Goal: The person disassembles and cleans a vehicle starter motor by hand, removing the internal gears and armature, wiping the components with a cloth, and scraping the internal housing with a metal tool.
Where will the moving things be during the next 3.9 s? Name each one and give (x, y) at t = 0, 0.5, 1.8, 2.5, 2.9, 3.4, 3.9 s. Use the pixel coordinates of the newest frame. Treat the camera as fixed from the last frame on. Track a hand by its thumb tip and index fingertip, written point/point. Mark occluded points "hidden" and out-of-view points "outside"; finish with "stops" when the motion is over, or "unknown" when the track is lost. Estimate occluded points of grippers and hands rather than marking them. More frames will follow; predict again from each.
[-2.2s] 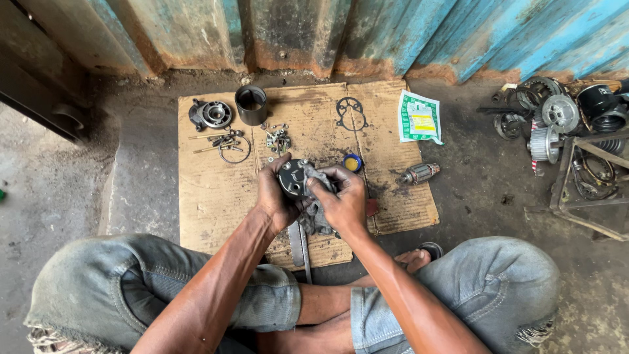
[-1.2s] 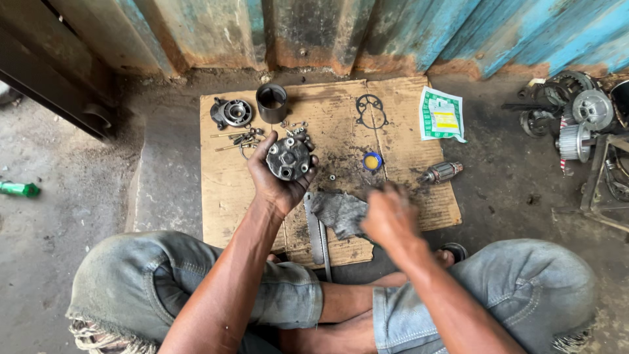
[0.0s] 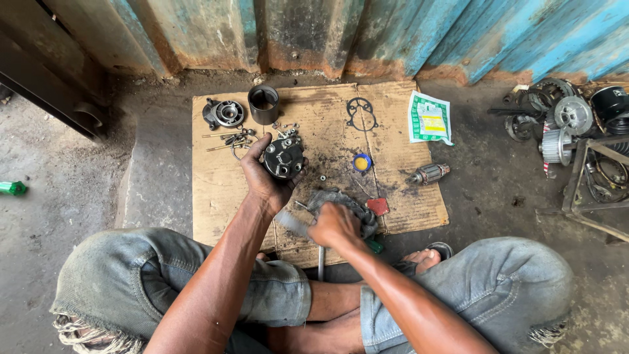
black round starter motor end housing: (283, 158) (279, 155) (304, 170) (301, 172) stops
flat steel scraper blade: (297, 226) (294, 237) (354, 122) (346, 130) (353, 129) (353, 131) (345, 134)
left hand: (266, 134)/(289, 136) (260, 130)/(283, 131) (292, 145)/(304, 152) (290, 146)/(309, 153) (289, 149)/(304, 151) stops
right hand: (306, 219)/(325, 229) (317, 240)/(319, 237) (327, 157)/(323, 153) (325, 163)/(325, 157) (327, 156)/(330, 154) (328, 156)/(328, 153) (323, 164)/(323, 161)

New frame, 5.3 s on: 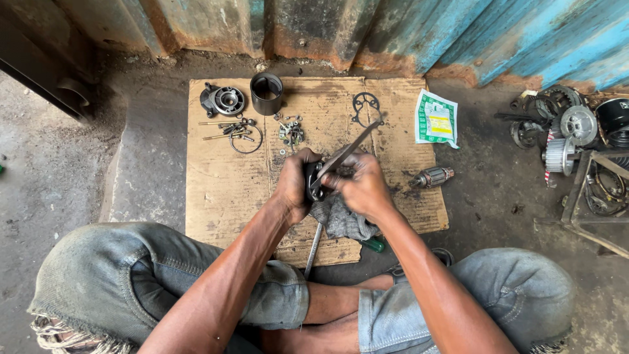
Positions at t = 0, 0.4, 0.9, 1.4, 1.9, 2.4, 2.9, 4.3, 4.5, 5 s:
black round starter motor end housing: (313, 182) (315, 186) (294, 162) (280, 154) (293, 168) (302, 174) (309, 179) (313, 181) (318, 189) (326, 194)
grey cloth rag: (343, 218) (343, 218) (343, 218) (343, 218) (341, 216) (316, 214) (325, 216) (325, 213) (332, 219) (340, 205)
flat steel scraper blade: (346, 153) (345, 158) (359, 150) (306, 244) stops
left hand: (316, 159)/(323, 166) (322, 165)/(330, 168) (286, 143)/(292, 143) (267, 130)/(274, 134) (286, 146)/(293, 147) (289, 151)/(304, 155) (302, 155)/(313, 161) (306, 156)/(314, 161) (316, 162)/(325, 170) (323, 173)/(329, 181)
right hand: (320, 184)/(331, 173) (324, 190)/(328, 177) (329, 181)/(333, 175) (363, 225)/(367, 202) (358, 216)/(353, 203) (314, 194)/(312, 182) (324, 192)/(317, 183) (332, 183)/(331, 178) (336, 181)/(330, 179) (344, 169)/(346, 156)

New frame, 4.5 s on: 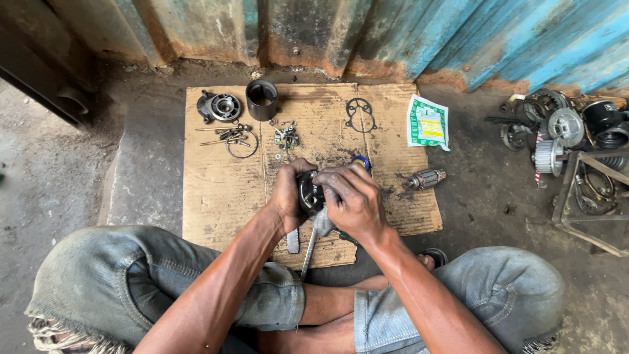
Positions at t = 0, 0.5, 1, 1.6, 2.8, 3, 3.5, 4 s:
black round starter motor end housing: (311, 191) (319, 195) (312, 190) (298, 172) (306, 185) stops
grey cloth rag: (323, 218) (332, 205) (326, 212) (327, 201) (325, 211) (325, 212) (329, 209) (332, 208)
left hand: (309, 164)/(317, 172) (315, 175)/(321, 182) (306, 167)/(314, 173) (288, 146)/(305, 153) (300, 160)/(314, 167) (300, 161)/(315, 169) (305, 163)/(313, 167) (302, 160)/(311, 165)
right hand: (328, 182)/(321, 180) (336, 170)/(337, 158) (328, 183)/(322, 172) (337, 172)/(341, 158) (324, 185)/(325, 181) (324, 186)/(325, 180) (328, 181)/(335, 166) (324, 185)/(334, 149)

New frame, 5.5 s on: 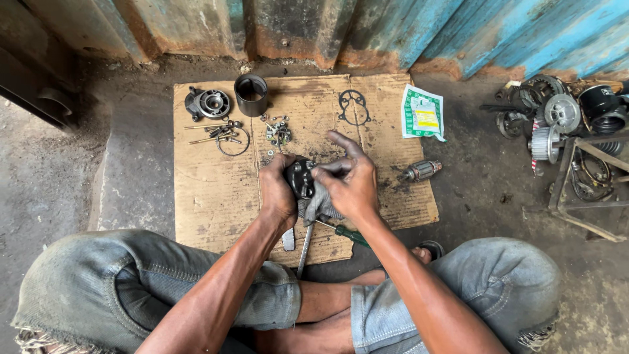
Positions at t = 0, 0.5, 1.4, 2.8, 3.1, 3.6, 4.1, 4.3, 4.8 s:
grey cloth rag: (320, 204) (327, 199) (313, 208) (307, 207) (312, 207) (317, 206) (302, 217) (302, 217) (309, 221)
left hand: (286, 158)/(303, 160) (286, 157)/(302, 160) (279, 155)/(294, 157) (294, 159)/(300, 173) (294, 160)/(302, 173) (300, 161)/(303, 169) (290, 160)/(299, 166) stops
right hand: (314, 173)/(329, 132) (323, 165)/(336, 133) (309, 184)/(313, 149) (316, 190)/(309, 195) (321, 187)/(313, 198) (323, 184)/(308, 190) (294, 188)/(292, 174) (294, 186)/(294, 178) (303, 199)/(309, 198)

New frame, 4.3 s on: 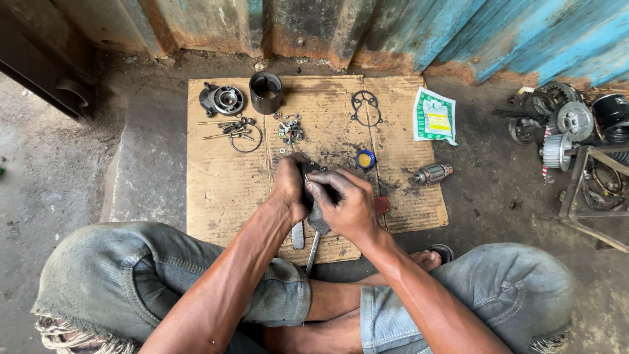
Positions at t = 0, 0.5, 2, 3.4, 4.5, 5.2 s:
black round starter motor end housing: (309, 184) (313, 181) (307, 182) (317, 172) (312, 175) (324, 186)
grey cloth rag: (318, 216) (360, 225) (314, 222) (334, 221) (344, 220) (365, 228)
left hand: (305, 160)/(313, 165) (309, 156)/(318, 165) (303, 159)/(314, 164) (308, 154)/(318, 161) (306, 146)/(322, 156) (323, 165)/(332, 172)
right hand: (312, 185)/(312, 177) (320, 198)/(326, 197) (313, 183)/(313, 171) (311, 187)/(327, 164) (334, 188)/(326, 174) (338, 165)/(333, 153)

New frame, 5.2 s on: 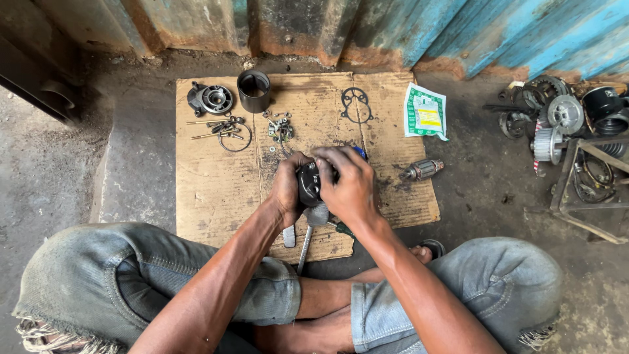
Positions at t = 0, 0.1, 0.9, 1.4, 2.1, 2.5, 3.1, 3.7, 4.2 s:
black round starter motor end housing: (310, 183) (310, 183) (294, 170) (265, 145) (265, 144) (270, 145) (284, 153) (289, 156) (295, 159)
grey cloth rag: (317, 213) (322, 214) (311, 213) (329, 213) (354, 221) (375, 225) stops
flat steel scraper blade: (289, 235) (289, 235) (289, 235) (289, 235) (289, 235) (289, 235) (305, 226) (356, 138) (331, 139)
left hand: (308, 161)/(317, 168) (309, 162)/(318, 169) (285, 143)/(303, 150) (244, 128)/(270, 123) (246, 128)/(273, 123) (250, 128)/(277, 124) (262, 124)/(292, 133) (272, 123)/(295, 133) (278, 127)/(299, 139)
right hand: (322, 161)/(316, 149) (324, 160)/(317, 148) (312, 183)/(310, 162) (366, 208)/(351, 200) (365, 206)/(368, 202) (294, 215)/(308, 204) (296, 205)/(301, 203) (327, 157)/(329, 142) (320, 166)/(319, 154)

